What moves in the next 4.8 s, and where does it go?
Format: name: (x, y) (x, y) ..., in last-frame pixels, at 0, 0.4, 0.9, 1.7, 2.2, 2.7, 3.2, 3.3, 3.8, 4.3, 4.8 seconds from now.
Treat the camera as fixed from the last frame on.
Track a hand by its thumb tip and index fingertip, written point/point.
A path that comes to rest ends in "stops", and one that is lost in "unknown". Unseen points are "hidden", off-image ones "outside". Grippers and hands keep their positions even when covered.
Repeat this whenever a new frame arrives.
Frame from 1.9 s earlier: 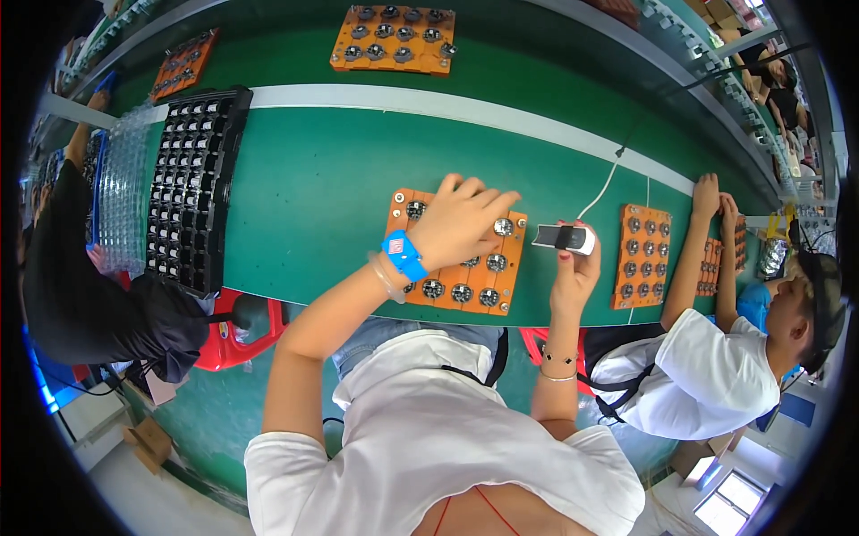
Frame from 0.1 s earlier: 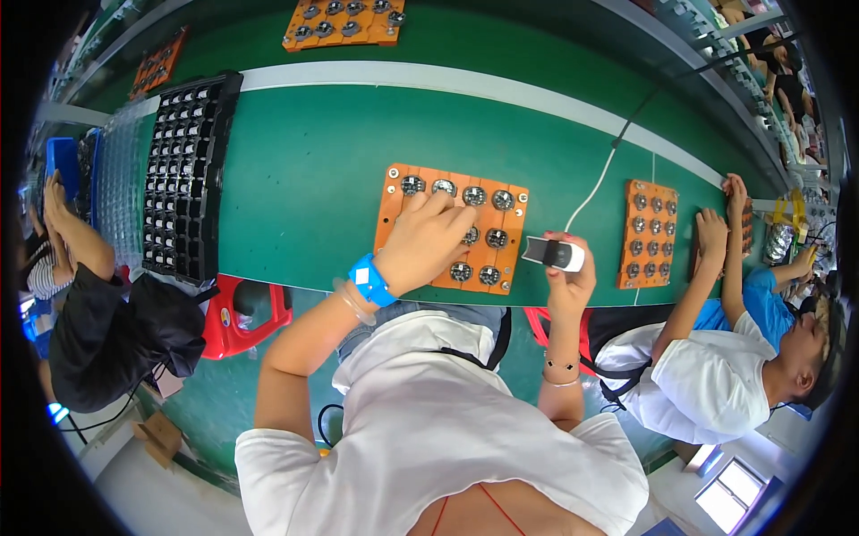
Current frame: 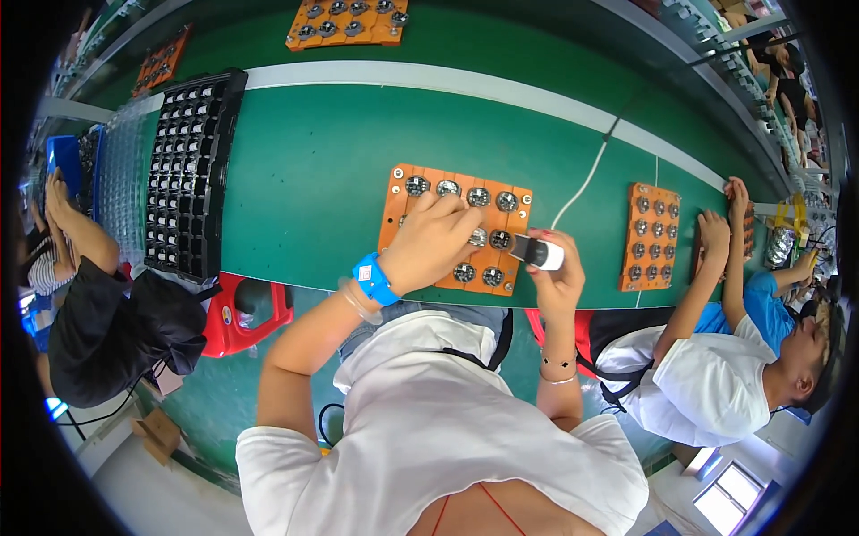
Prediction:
white and black corded tester: (538, 252) (537, 246) (482, 242) (456, 240) (470, 278) (478, 278) (478, 289) (479, 288) (512, 287) (549, 283) (525, 286)
left hand: (472, 250)/(483, 222) (470, 248)/(479, 216) (451, 246)/(456, 209) (422, 242)/(421, 202) (404, 281)/(397, 263) (407, 278)/(399, 255) (443, 292)/(442, 272) (444, 291)/(442, 270) (464, 287)/(468, 272) (476, 284)/(485, 264) (495, 288)/(500, 269)
right hand: (525, 263)/(539, 234) (520, 259)/(537, 229) (477, 254)/(479, 224) (452, 254)/(453, 219) (461, 290)/(466, 259) (463, 291)/(471, 262) (470, 298)/(474, 271) (471, 298)/(476, 270) (503, 299)/(511, 271) (534, 295)/(550, 266) (515, 298)/(531, 269)

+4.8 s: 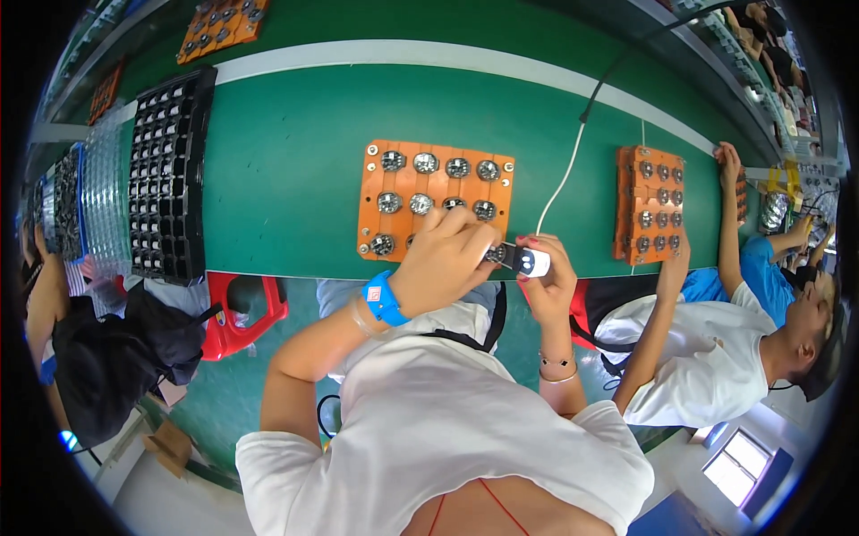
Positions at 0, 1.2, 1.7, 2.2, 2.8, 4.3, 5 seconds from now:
white and black corded tester: (523, 260) (634, 252) (630, 250) (607, 261) (558, 223) (543, 193) (472, 188)
orange tray of round circuit boards: (435, 204) (511, 4) outside stops
orange tray of round circuit boards: (656, 204) (664, 200) (662, 198) (623, 179) (465, 193) (440, 207) (440, 207)
left hand: (492, 265)/(496, 244) (448, 56)/outside (620, 166)/(618, 148) (541, 177)/(535, 140) (398, 247)/(378, 219) (414, 188)/(414, 167) (427, 199)/(430, 161)
right hand: (514, 273)/(528, 242) (652, 263)/(645, 241) (647, 260)/(643, 240) (628, 265)/(624, 234) (575, 234)/(575, 209) (557, 205)/(563, 186) (472, 200)/(485, 168)

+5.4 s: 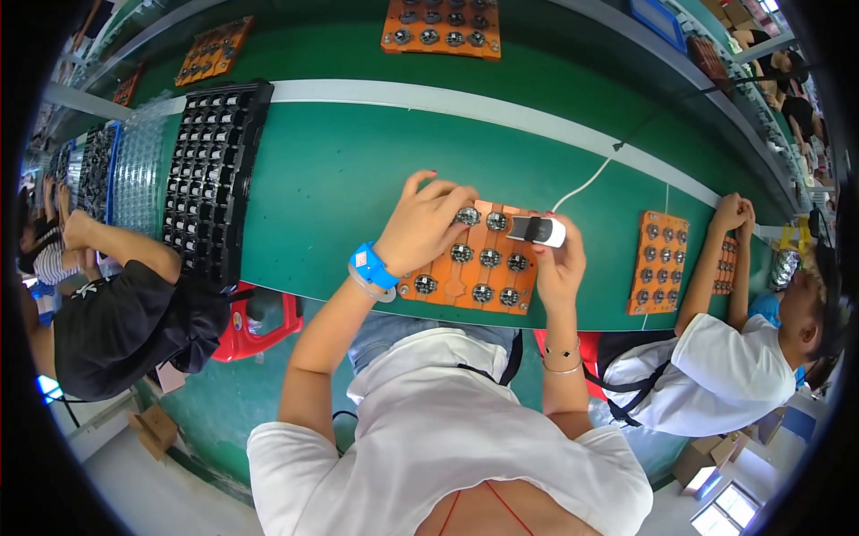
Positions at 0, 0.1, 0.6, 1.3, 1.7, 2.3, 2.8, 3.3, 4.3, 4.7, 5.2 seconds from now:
white and black corded tester: (538, 230) (525, 228) (555, 229) (576, 231) (558, 240) (560, 273) (581, 276) (529, 278) (523, 266) (476, 268) (494, 292)
left hand: (465, 225)/(474, 197) (475, 232)/(482, 202) (481, 226)/(495, 199) (509, 230)/(528, 206) (534, 246)/(556, 217) (517, 273)/(526, 252) (511, 277)/(516, 252) (497, 279)/(500, 253) (453, 265)/(456, 236) (448, 269)/(446, 241) (428, 292)/(417, 268)
right hand: (533, 242)/(547, 215) (520, 240)/(531, 215) (552, 240)/(565, 213) (574, 243)/(586, 216) (553, 250)/(564, 223) (558, 283)/(568, 256) (579, 289)/(588, 257) (522, 288)/(529, 259) (516, 278)/(525, 246) (478, 282)/(478, 248) (493, 302)/(491, 271)

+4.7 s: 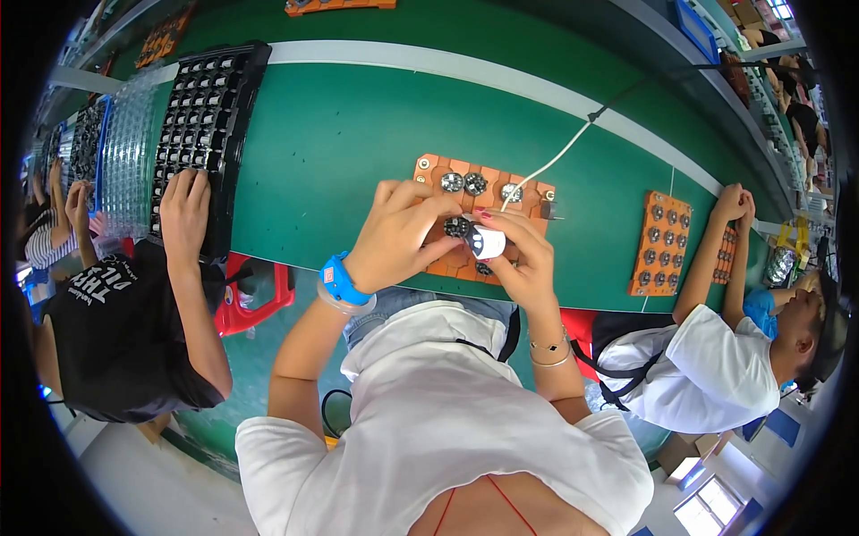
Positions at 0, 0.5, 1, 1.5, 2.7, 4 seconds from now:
white and black corded tester: (482, 240) (500, 266) (475, 275) (533, 280) (613, 285) (643, 239)
orange tray of round circuit boards: (481, 221) (481, 221) (481, 221) (481, 221) (481, 221) (526, 18)
orange tray of round circuit boards: (662, 244) (662, 244) (662, 244) (662, 244) (662, 244) (622, 221)
left hand: (451, 240)/(451, 210) (428, 264)/(418, 239) (438, 274)/(430, 252) (482, 280)/(489, 261) (511, 284)/(521, 264) (514, 50)/(512, 5)
right hand: (483, 254)/(485, 219) (497, 277)/(498, 244) (478, 287)/(478, 255) (534, 295)/(538, 265) (623, 299)/(631, 276) (660, 242)/(661, 224)

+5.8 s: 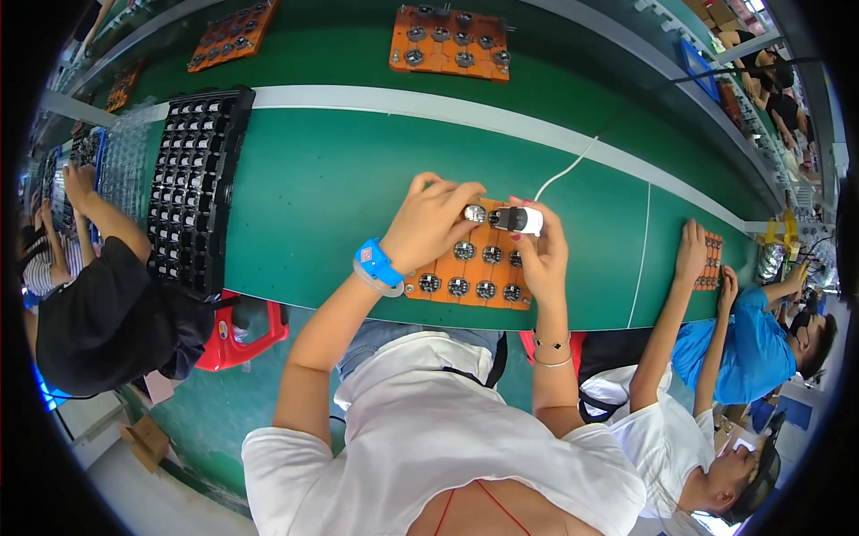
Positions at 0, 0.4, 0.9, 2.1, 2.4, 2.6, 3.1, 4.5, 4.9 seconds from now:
white and black corded tester: (518, 220) (540, 221) (535, 223) (560, 232) (585, 252) (570, 266) (553, 267) (524, 255) (524, 251)
left hand: (473, 225)/(482, 191) (478, 225)/(487, 185) (518, 235)/(529, 202) (530, 232)/(544, 209) (528, 247)/(541, 219) (521, 271)/(530, 248) (527, 272)/(539, 247) (473, 263)/(482, 233) (473, 261)/(479, 228)
right hand: (514, 231)/(525, 204) (529, 232)/(545, 206) (528, 234)/(541, 206) (554, 242)/(569, 216) (581, 262)/(595, 239) (562, 275)/(577, 251) (547, 278)/(558, 250) (515, 268)/(528, 237) (517, 264)/(531, 232)

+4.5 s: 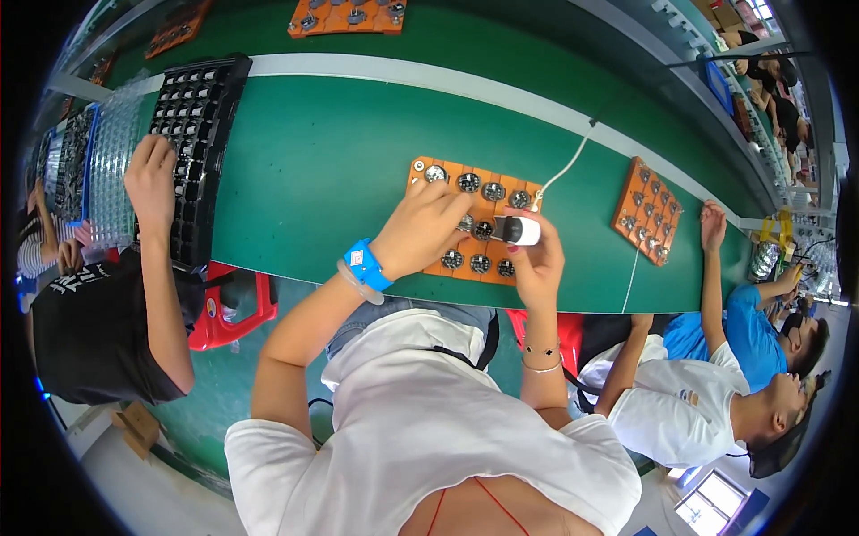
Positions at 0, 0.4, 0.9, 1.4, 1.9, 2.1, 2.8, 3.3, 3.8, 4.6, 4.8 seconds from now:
white and black corded tester: (517, 230) (516, 226) (466, 229) (502, 252) (463, 270) (489, 265) (497, 272) (524, 275) (561, 272) (611, 267) (670, 238)
left hand: (463, 238)/(473, 206) (464, 235)/(470, 201) (442, 235)/(449, 199) (424, 256)/(428, 225) (434, 277)/(435, 248) (424, 270)/(429, 241) (461, 277)/(468, 249) (482, 282)/(497, 251) (489, 277)/(507, 248) (500, 288)/(515, 253) (460, 296)/(469, 248)
right hand: (507, 243)/(521, 212) (509, 239)/(525, 207) (465, 243)/(469, 212) (490, 265)/(506, 234) (457, 282)/(461, 252) (478, 282)/(491, 251) (489, 283)/(502, 255) (515, 288)/(529, 261) (559, 283)/(574, 257) (608, 276)/(621, 253) (671, 246)/(680, 244)

